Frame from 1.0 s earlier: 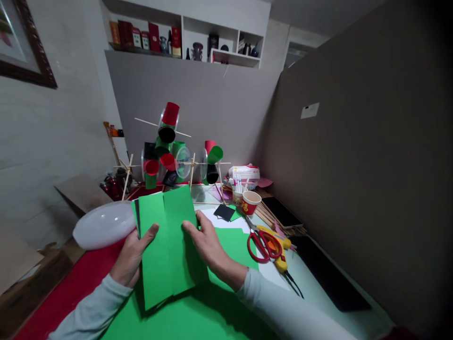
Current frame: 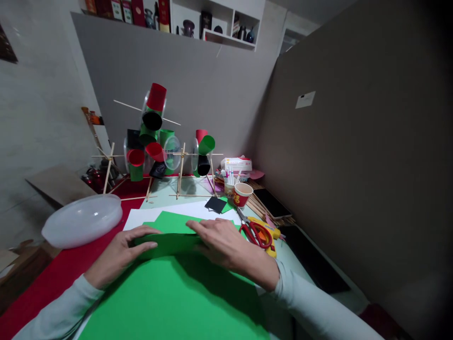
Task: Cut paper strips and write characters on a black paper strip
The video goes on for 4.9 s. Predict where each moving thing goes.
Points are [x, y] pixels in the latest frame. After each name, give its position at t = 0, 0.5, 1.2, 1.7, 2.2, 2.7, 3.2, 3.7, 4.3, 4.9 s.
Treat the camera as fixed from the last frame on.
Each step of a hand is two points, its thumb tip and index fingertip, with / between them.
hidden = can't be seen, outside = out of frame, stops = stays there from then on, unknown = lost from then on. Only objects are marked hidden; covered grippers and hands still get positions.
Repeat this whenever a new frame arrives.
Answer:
stack of green, black and white paper strips: [172, 244] [178, 240] [178, 256] [148, 250] [97, 223] [82, 235] [97, 266] [90, 259] [59, 255] [59, 258]
green paper sheet: [188, 269] [188, 269] [188, 269] [188, 269] [188, 269] [188, 269] [188, 269] [181, 246] [171, 230] [197, 153]
right hand: [196, 247]/[189, 234] [203, 243]/[197, 236] [208, 229]/[205, 222] [195, 214]/[190, 203] [196, 254]/[197, 225] [196, 254]/[192, 233] [196, 250]/[189, 223] [189, 218]/[190, 214] [198, 203]/[202, 202] [239, 151]/[241, 153]

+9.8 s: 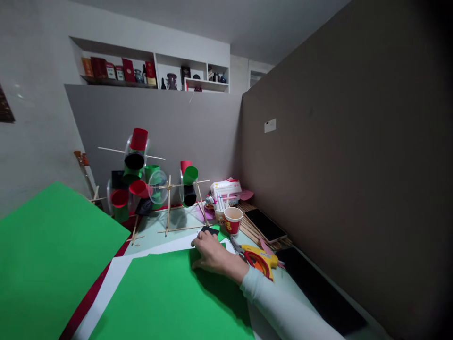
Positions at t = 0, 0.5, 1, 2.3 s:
green paper sheet: [177, 297] [161, 275] [178, 227] [143, 287]
right hand: [192, 268]/[194, 251] [198, 236]/[197, 234] [206, 220]/[205, 215] [176, 266]/[174, 253]

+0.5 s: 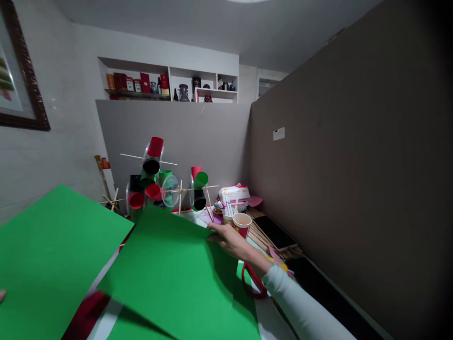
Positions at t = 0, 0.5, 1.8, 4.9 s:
green paper sheet: [173, 274] [190, 229] [157, 284] hidden
stack of green paper sheets: outside outside hidden [165, 287]
right hand: [208, 239]/[206, 237] [216, 223]/[215, 219] [188, 265]/[186, 254] [216, 234]/[216, 235]

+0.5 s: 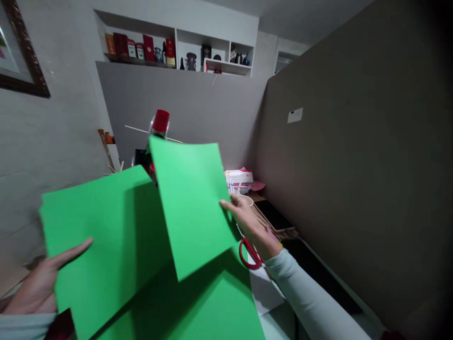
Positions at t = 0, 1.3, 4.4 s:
green paper sheet: [195, 203] [162, 247] hidden
stack of green paper sheets: [198, 307] hidden [168, 251]
right hand: [220, 200]/[218, 197] [192, 234]/[189, 225] [219, 210]/[219, 211]

